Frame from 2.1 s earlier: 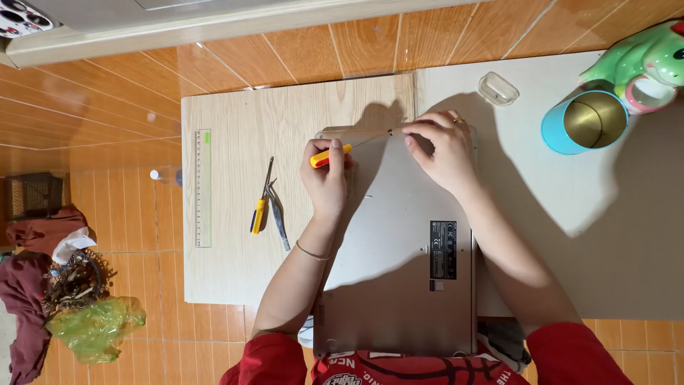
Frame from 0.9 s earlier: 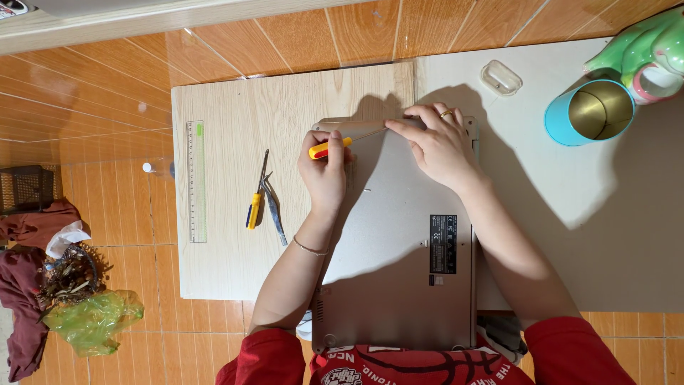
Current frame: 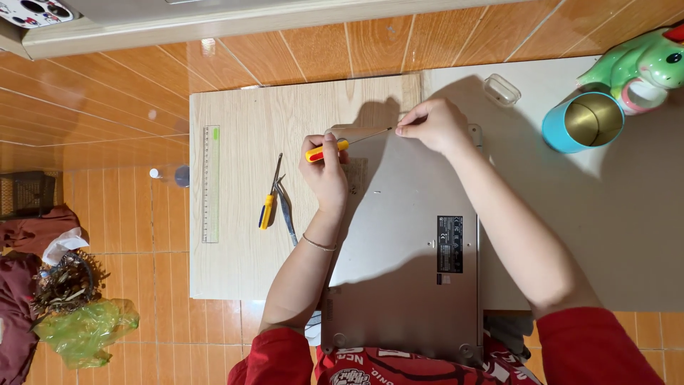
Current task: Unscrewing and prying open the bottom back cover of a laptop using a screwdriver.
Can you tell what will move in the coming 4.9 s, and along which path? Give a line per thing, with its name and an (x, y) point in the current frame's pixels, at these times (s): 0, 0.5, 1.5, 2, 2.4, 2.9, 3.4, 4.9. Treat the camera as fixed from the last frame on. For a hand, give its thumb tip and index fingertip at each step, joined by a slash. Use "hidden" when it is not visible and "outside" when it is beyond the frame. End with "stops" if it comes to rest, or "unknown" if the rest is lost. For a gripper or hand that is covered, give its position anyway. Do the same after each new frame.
red and yellow screwdriver: (341, 144) (350, 123) (370, 97) (368, 98) (369, 100) (376, 105) hidden hidden
left hand: (328, 134)/(332, 145) (347, 130)/(345, 127) (387, 91)/(374, 99) (386, 92)/(372, 100) (385, 94)/(373, 102) (394, 108)/(380, 103) (385, 107)/(388, 102) (415, 78)/(403, 80)
right hand: (398, 133)/(403, 127) (399, 147)/(401, 128) (400, 150)/(402, 127) (401, 150)/(402, 127) (401, 148)/(400, 124) (400, 147)/(400, 125) (402, 149)/(406, 121) (419, 99)/(424, 82)

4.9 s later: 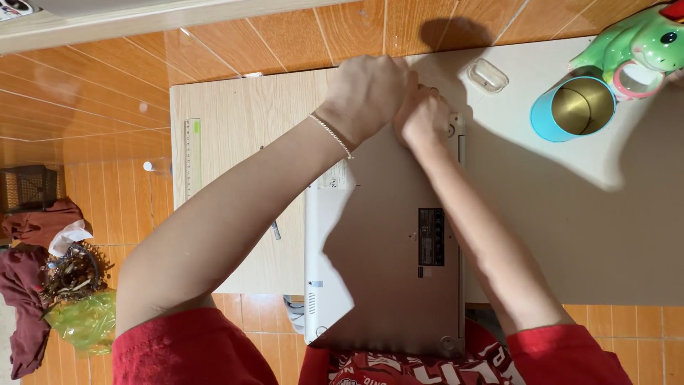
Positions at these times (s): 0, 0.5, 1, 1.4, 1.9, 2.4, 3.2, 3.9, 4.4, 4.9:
silver laptop: (385, 228) (385, 228) (385, 228) (385, 228) (385, 228) (385, 228) (385, 228) (373, 248) (374, 236) (374, 236)
red and yellow screwdriver: hidden hidden hidden hidden hidden hidden (337, 119) (252, 214) (268, 210) (241, 220)
left hand: (399, 78)/(388, 80) (393, 92)/(404, 77) (388, 115)/(409, 106) (379, 90)/(376, 88) (380, 100)/(376, 100) (393, 100)/(380, 99) (299, 153)/(313, 144) (243, 194)/(254, 222) (271, 193)/(281, 217) (241, 198)/(255, 228)
right hand: (409, 97)/(414, 78) (402, 95)/(411, 84) (399, 101)/(410, 86) (404, 98)/(409, 91) (405, 101)/(409, 84) (391, 96)/(399, 96) (396, 92)/(404, 88) (323, 204)/(324, 156) (317, 197)/(322, 148) (315, 195)/(323, 147)

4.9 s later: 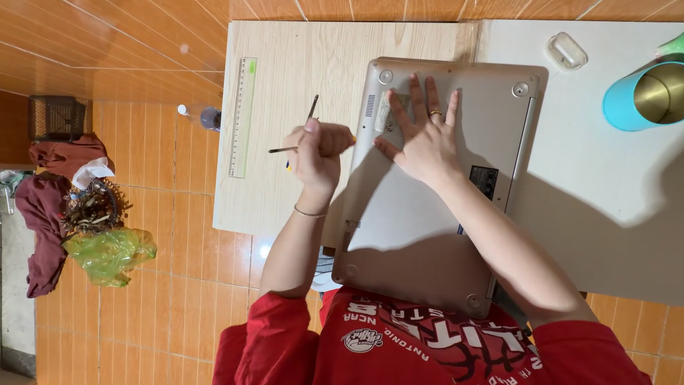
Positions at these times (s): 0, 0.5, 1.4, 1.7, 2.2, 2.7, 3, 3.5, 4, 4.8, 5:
silver laptop: (437, 182) (437, 182) (437, 182) (437, 182) (425, 177) (407, 157) (415, 162) (444, 171) (454, 171) (406, 142) (398, 139)
red and yellow screwdriver: (310, 145) (314, 120) (303, 187) (308, 230) (321, 263) (280, 275) (283, 285) (289, 311) (297, 308) (298, 210) (290, 204)
left hand: (316, 121)/(321, 157) (308, 97)/(317, 129) (307, 169)/(307, 197) (320, 217)/(324, 231) (348, 265)/(341, 263) (321, 258)/(310, 251) (335, 274)/(314, 257) (342, 287)/(318, 272) (350, 285)/(331, 266) (338, 222)/(316, 213) (329, 211)/(306, 212)
right hand: (374, 142)/(390, 94) (373, 146)/(388, 96) (372, 148)/(389, 98) (378, 145)/(389, 113) (423, 207)/(425, 188) (404, 153)/(396, 128) (368, 115)/(395, 121) (387, 124)/(430, 137) (384, 174)/(436, 171) (328, 130)/(371, 131) (409, 50)/(386, 72)

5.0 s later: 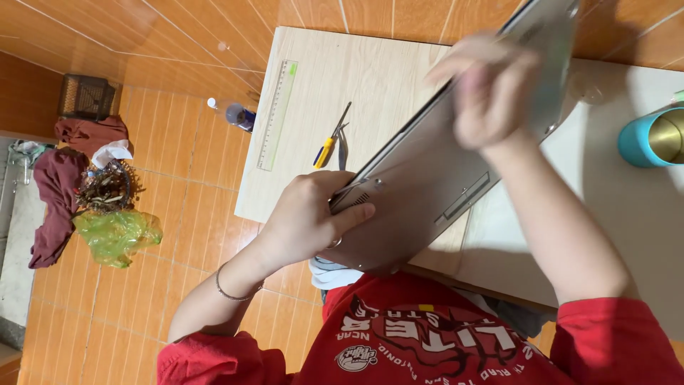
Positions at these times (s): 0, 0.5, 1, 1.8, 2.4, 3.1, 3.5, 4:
silver laptop: (449, 150) (419, 168) (465, 214) (480, 234) stops
red and yellow screwdriver: (331, 199) (293, 200) (355, 126) (412, 137) (346, 154) (456, 123) (461, 133) (483, 125)
small clear plastic container: (582, 88) (582, 88) (582, 88) (582, 88) (579, 100) (508, 147) (493, 159) (537, 136)
left hand: (369, 210)/(345, 208) (330, 213)/(331, 201) (391, 171)/(377, 152) (432, 134)/(435, 125) (349, 175)/(342, 141) (479, 123)/(479, 118) (481, 133)/(478, 140) (469, 138)/(479, 120)
right hand: (480, 70)/(442, 88) (516, 71)/(521, 79) (598, 184)/(594, 207) (584, 220)/(595, 251) (565, 121)/(604, 103) (513, 166)/(524, 145) (490, 176)/(503, 148) (526, 154)/(551, 131)

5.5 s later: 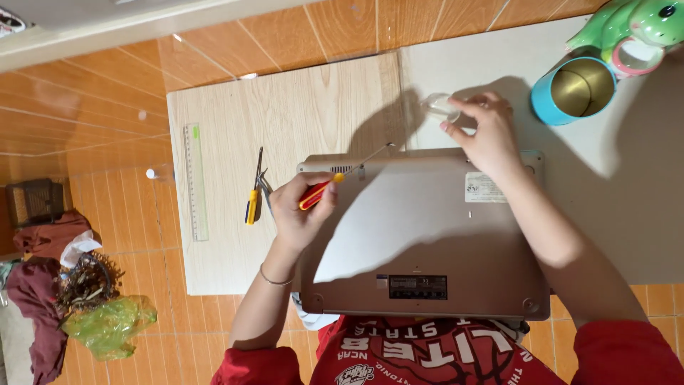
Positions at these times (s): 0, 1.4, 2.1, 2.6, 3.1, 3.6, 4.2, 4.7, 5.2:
red and yellow screwdriver: (336, 180) (327, 195) (321, 190) (285, 192) (269, 202) (265, 207) stops
tiny dark screw: (390, 144) (360, 159) (360, 160) (358, 162) hidden hidden (360, 161) stops
left hand: (334, 184)/(329, 180) (329, 203)/(321, 195) (320, 194)/(317, 191) (277, 191)/(282, 194) (258, 202)/(264, 206) stops
right hand: (442, 129)/(450, 106) (396, 146)/(416, 150) (383, 171)/(362, 158) (376, 169)/(361, 162) (366, 170)/(366, 166) (365, 176)/(362, 168) (360, 160)/(358, 155) (362, 156)/(366, 149) (362, 163)/(363, 155)

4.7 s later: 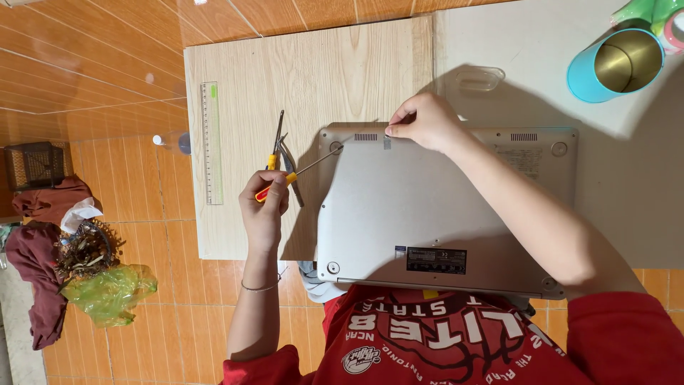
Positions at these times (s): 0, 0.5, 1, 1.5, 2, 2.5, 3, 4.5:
red and yellow screwdriver: (291, 178) (289, 178) (289, 179) (293, 178) (295, 177) (307, 173) (423, 139) hidden
tiny dark screw: (387, 135) (386, 136) (389, 134) (492, 128) (489, 130) (488, 132) (491, 133) hidden
left hand: (281, 177)/(285, 179) (280, 177)/(285, 180) (279, 178)/(285, 180) (283, 175)/(289, 179) (286, 174)/(291, 177) (296, 171)/(302, 173) (417, 139)/(414, 132) (494, 123)/(491, 116)
right hand: (389, 132)/(393, 125) (388, 139)/(390, 131) (395, 130)/(397, 130) (496, 129)/(497, 124) (491, 135)/(497, 128) (487, 138)/(492, 134) (497, 133)/(495, 129) (492, 135)/(491, 128)

